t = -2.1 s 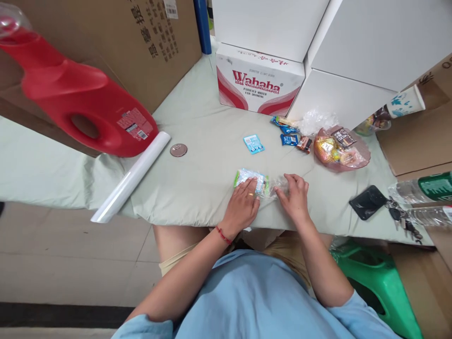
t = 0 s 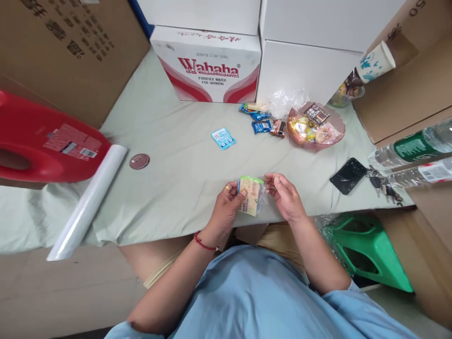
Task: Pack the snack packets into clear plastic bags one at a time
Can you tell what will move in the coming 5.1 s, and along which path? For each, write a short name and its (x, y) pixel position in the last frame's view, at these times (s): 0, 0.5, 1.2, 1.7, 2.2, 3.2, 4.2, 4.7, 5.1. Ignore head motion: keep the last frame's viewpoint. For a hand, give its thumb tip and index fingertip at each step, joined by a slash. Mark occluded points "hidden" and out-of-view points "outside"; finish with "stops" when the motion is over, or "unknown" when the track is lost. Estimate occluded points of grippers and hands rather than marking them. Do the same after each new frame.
plastic-wrapped snack bundle: (250, 195) (271, 187) (311, 117) (312, 119) stops
clear plastic film sheet: hidden hidden (287, 102) (295, 101) (263, 192) (240, 216) (247, 203) (239, 202) (227, 194)
left hand: (248, 190)/(245, 186) (240, 196)/(240, 188) (200, 204)/(202, 199) (200, 205)/(203, 200) (242, 219)/(234, 201) (214, 201)/(210, 205) (239, 214)/(243, 214) (213, 208)/(215, 207) (166, 211)/(166, 209)
right hand: (273, 178)/(264, 178) (280, 180)/(277, 176) (317, 115)/(315, 114) (297, 107)/(298, 109) (261, 200)/(266, 199) (266, 209)/(264, 206) (269, 196)/(267, 195) (258, 205)/(264, 210) (272, 199)/(278, 203)

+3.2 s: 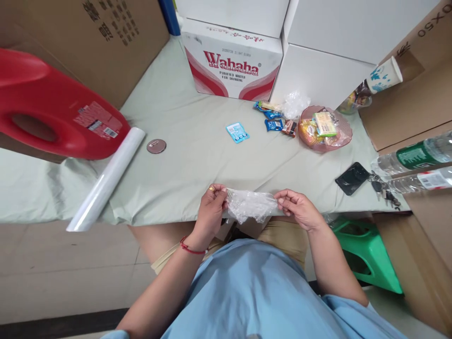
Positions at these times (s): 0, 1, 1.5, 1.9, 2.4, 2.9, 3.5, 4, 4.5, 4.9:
clear plastic film sheet: (251, 205) (258, 194) (251, 192) (241, 183) (255, 189) (268, 196) (260, 202) (256, 196) (241, 196) (243, 195)
left hand: (230, 188)/(224, 192) (250, 203)/(253, 204) (228, 194)/(228, 195) (190, 191)/(187, 189) (243, 212)/(251, 214) (253, 218)/(260, 210) (242, 190)/(240, 200) unknown
right hand: (278, 199)/(275, 198) (282, 187)/(278, 188) (271, 195)/(274, 201) (284, 190)/(288, 196) (282, 181)/(271, 185) (272, 196)/(270, 197) (280, 189)/(278, 193) (288, 186)/(282, 185) (260, 171)/(260, 175) (247, 176)/(247, 179)

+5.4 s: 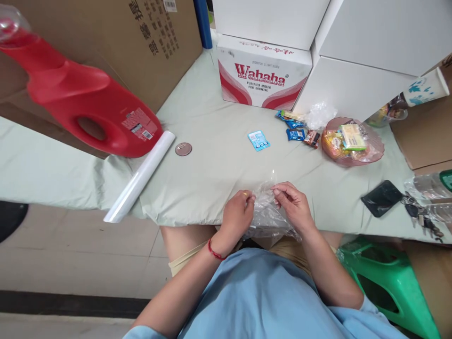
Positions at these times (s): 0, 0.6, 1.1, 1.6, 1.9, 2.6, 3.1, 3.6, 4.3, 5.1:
clear plastic film sheet: (267, 212) (259, 193) (265, 190) (267, 190) (271, 183) (267, 183) (264, 183) (263, 193) stops
green-edged cracker packet: (291, 116) (291, 116) (291, 116) (291, 116) (291, 116) (291, 116) (291, 116) (287, 115) (259, 178) (247, 181)
left hand: (253, 197)/(254, 199) (225, 162)/(225, 169) (243, 179)/(244, 166) (241, 182)/(240, 163) (239, 180)/(239, 163) (245, 181)/(240, 161) (246, 182)/(240, 162) (246, 182)/(241, 162) (244, 180)/(240, 161) (240, 177)/(240, 160)
right hand: (275, 190)/(270, 191) (292, 171)/(288, 175) (292, 171)/(290, 175) (304, 166)/(301, 168) (246, 208)/(238, 203) (255, 220)/(244, 211) (285, 158)/(281, 160) (291, 114)/(291, 117) (259, 171)/(260, 178) (260, 151)/(261, 147)

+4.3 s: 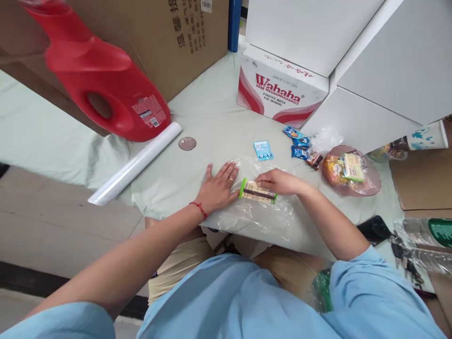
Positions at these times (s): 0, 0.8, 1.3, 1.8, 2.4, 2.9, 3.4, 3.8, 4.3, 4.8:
clear plastic film sheet: (258, 204) (258, 204) (258, 204) (258, 204) (258, 204) (258, 204) (258, 204) (258, 204) (256, 199) (257, 183)
green-edged cracker packet: (258, 192) (247, 195) (247, 195) (247, 195) (247, 195) (251, 194) (247, 190) (253, 192) (257, 190) (257, 190)
light blue sachet: (263, 151) (263, 151) (263, 148) (260, 166) (256, 192) (264, 195) (256, 190) stops
right hand: (258, 182)/(257, 189) (262, 162)/(265, 158) (264, 149)/(272, 146) unknown

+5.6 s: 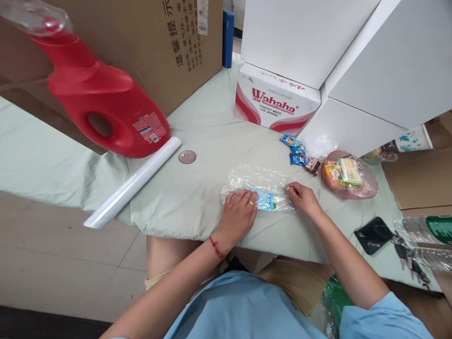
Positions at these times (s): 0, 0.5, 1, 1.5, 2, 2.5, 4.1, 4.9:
clear plastic film sheet: (258, 188) (253, 188) (254, 196) (260, 200) (272, 202) (268, 203) (265, 239) (342, 161)
green-edged cracker packet: (261, 200) (262, 199) (249, 195) (255, 198) (262, 198) (260, 199) (263, 239) (342, 161)
light blue sachet: (263, 200) (265, 199) (258, 197) (256, 198) (268, 201) (266, 201) (256, 229) hidden
left hand: (258, 207)/(263, 195) (255, 205)/(259, 195) (254, 204)/(257, 196) (235, 191)/(227, 187) (267, 212)/(266, 197) (266, 220)/(264, 197) (267, 244)/(260, 224) (225, 210)/(226, 207)
right hand: (288, 188)/(286, 190) (259, 175)/(261, 164) (264, 204)/(256, 201) (253, 217)/(249, 201) (271, 221)/(263, 217) (287, 201)/(288, 204) (273, 237)/(268, 229) (351, 153)/(349, 152)

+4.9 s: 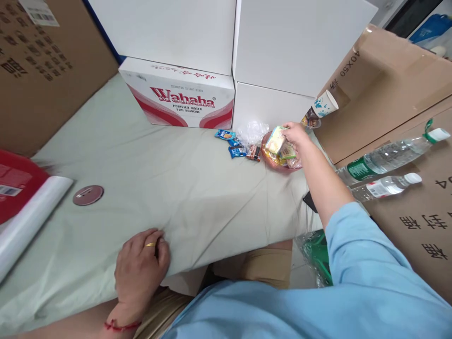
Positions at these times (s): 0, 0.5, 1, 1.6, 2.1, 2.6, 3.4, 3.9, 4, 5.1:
clear plastic film sheet: (252, 133) (252, 133) (252, 133) (250, 137) (270, 228) (219, 261) (191, 225) (191, 210) (193, 212) (216, 202)
left hand: (161, 241)/(164, 235) (160, 242)/(164, 237) (160, 243)/(163, 237) (157, 244)/(162, 238) (182, 242)/(189, 238) (192, 239)/(190, 239) (134, 213)/(162, 218) (144, 197)/(136, 192) (162, 198)/(160, 192) (177, 197)/(172, 202)
right hand: (280, 131)/(279, 130) (274, 132)/(274, 134) (283, 164)/(280, 160) (242, 153)/(242, 154) (252, 248)/(253, 245) (201, 315)/(207, 310) (213, 199)/(219, 197) (224, 195)/(230, 196) (224, 194)/(230, 195) (251, 192)/(252, 192)

